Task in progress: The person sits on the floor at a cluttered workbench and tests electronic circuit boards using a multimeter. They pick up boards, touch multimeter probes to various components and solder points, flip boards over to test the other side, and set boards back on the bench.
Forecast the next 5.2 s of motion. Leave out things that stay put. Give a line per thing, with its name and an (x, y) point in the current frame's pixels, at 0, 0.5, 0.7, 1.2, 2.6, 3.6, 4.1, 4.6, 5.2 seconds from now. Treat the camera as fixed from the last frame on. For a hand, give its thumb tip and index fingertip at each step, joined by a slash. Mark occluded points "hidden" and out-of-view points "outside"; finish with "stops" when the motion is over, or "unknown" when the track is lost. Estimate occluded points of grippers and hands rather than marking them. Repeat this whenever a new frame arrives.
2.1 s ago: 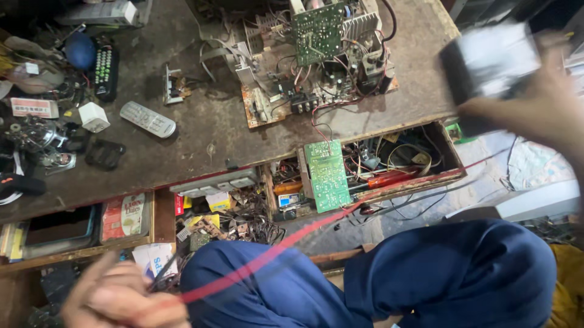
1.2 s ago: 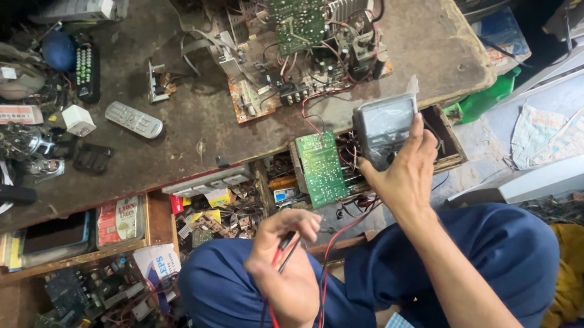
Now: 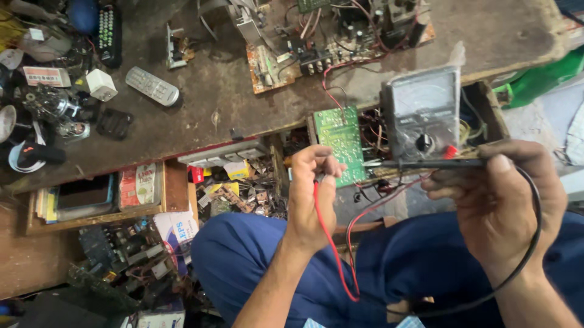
analog multimeter: (422, 118) (422, 118) (422, 118) (422, 118) (422, 118) (419, 118) (442, 113) stops
test probe with red lead: (320, 177) (313, 144) (300, 163) (290, 183) (297, 181) (305, 180) (304, 181) (293, 184) (296, 181)
test probe with black lead: (443, 164) (412, 177) (401, 172) (375, 171) (374, 169) (460, 150) (491, 136) (388, 185) (385, 177)
left hand: (334, 176)/(329, 154) (324, 144)/(320, 125) (312, 158)/(315, 152) (297, 179)/(298, 177) (305, 177)/(310, 180) (317, 176)/(314, 179) (317, 176)/(315, 182) (300, 178)/(301, 175) (307, 180)/(305, 174)
right hand: (502, 159)/(492, 160) (434, 189)/(453, 203) (416, 192)/(422, 180) (360, 198)/(364, 179) (349, 193)/(358, 184) (379, 171)/(436, 143) (405, 152)/(456, 131) (362, 203)/(365, 188) (351, 196)/(363, 185)

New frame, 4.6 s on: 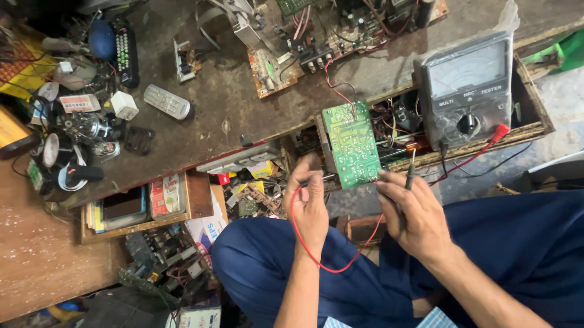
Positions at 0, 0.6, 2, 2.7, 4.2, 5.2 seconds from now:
small green and tan circuit board: (351, 145) (351, 147) (356, 151) (346, 147) (347, 177) (345, 162)
test probe with red lead: (310, 182) (314, 179) (309, 158) (316, 159) (309, 200) (301, 186)
test probe with black lead: (410, 179) (407, 169) (417, 187) (395, 212) (418, 203) (396, 200)
left hand: (317, 176)/(317, 173) (325, 177)/(323, 171) (310, 151)/(320, 154) (310, 147)/(342, 137) (319, 196)/(322, 193) (314, 181)/(317, 172)
right hand: (383, 198)/(384, 183) (372, 191)/(382, 179) (383, 194)/(382, 183) (372, 211)/(362, 204) (376, 210)/(392, 193) (373, 206)/(375, 184)

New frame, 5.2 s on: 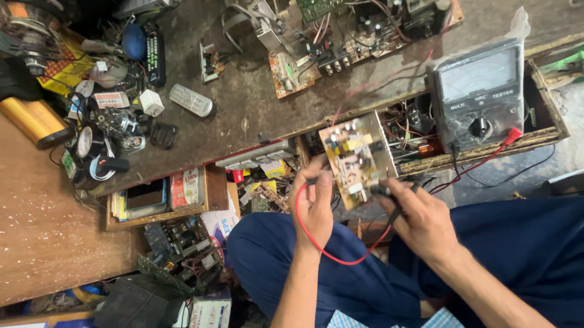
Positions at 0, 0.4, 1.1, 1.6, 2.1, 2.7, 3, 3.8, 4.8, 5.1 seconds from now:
small green and tan circuit board: (358, 159) (360, 145) stops
test probe with red lead: (314, 181) (319, 162) (319, 165) (325, 171) (333, 170) (319, 162) (321, 165) (323, 165) (328, 166) (328, 167)
test probe with black lead: (406, 198) (401, 184) (413, 200) (363, 164) (362, 163) (373, 189) (373, 192) (379, 198) stops
left hand: (327, 176)/(329, 168) (331, 157)/(332, 154) (333, 159)/(333, 154) (337, 170)/(336, 165) (340, 172)/(336, 163) (327, 163)/(327, 155) (330, 166)/(331, 159) (331, 165)/(330, 159) (337, 165)/(334, 159) (336, 165)/(333, 159)
right hand: (383, 204)/(386, 182) (373, 185)/(381, 165) (401, 198)/(387, 177) (349, 180)/(346, 160) (352, 180)/(349, 160) (364, 190)/(372, 173) (365, 195)/(371, 178) (367, 196)/(369, 180) (367, 197)/(371, 185) (367, 197)/(371, 187)

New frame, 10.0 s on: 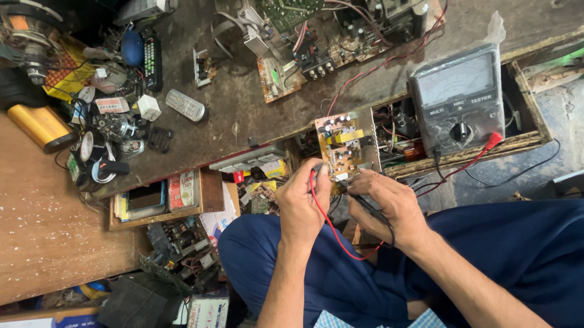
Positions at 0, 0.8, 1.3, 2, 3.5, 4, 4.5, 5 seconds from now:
test probe with red lead: (317, 169) (313, 186) (317, 186) (319, 185) (317, 185) (326, 189) (333, 187) (336, 189)
test probe with black lead: (367, 204) (372, 203) (373, 204) (374, 202) (373, 204) (384, 202) (383, 204) (382, 207)
left hand: (325, 168)/(322, 161) (323, 185)/(320, 177) (325, 186)/(319, 178) (327, 185)/(320, 177) (326, 184)/(320, 176) (335, 190)/(328, 182) (340, 186)/(330, 179) (342, 187)/(331, 181)
right hand: (351, 203)/(354, 192) (362, 201)/(368, 193) (360, 202)/(365, 191) (361, 199)/(361, 186) (362, 202)/(357, 187) (370, 193)/(372, 187) (368, 195)/(368, 189) (368, 197)/(365, 191)

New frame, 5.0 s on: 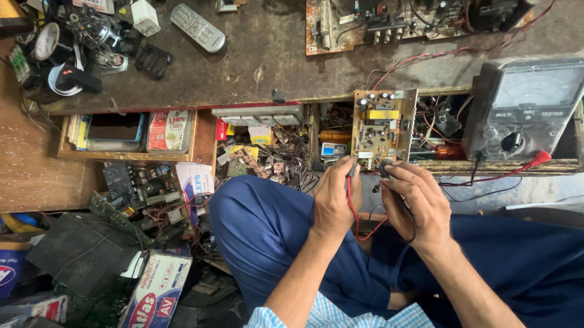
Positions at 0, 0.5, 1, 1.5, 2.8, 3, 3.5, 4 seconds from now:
test probe with red lead: (351, 170) (349, 170) (348, 168) (347, 168) (340, 163) (338, 164) (340, 164) (345, 172)
test probe with black lead: (399, 198) (390, 190) (386, 189) (386, 188) (390, 194) (395, 196) (403, 198) (417, 193)
left hand: (357, 169)/(350, 160) (354, 167)/(349, 161) (355, 166)/(348, 160) (353, 164)/(346, 159) (349, 160)/(343, 154) (347, 162)/(341, 155) (352, 163)/(345, 156) (357, 172)/(352, 163)
right hand: (384, 185)/(388, 179) (380, 188)/(381, 178) (381, 185)/(378, 176) (380, 184)/(377, 173) (379, 183)/(379, 175) (382, 185)/(385, 178) (385, 185)/(392, 176) (398, 185)/(404, 174)

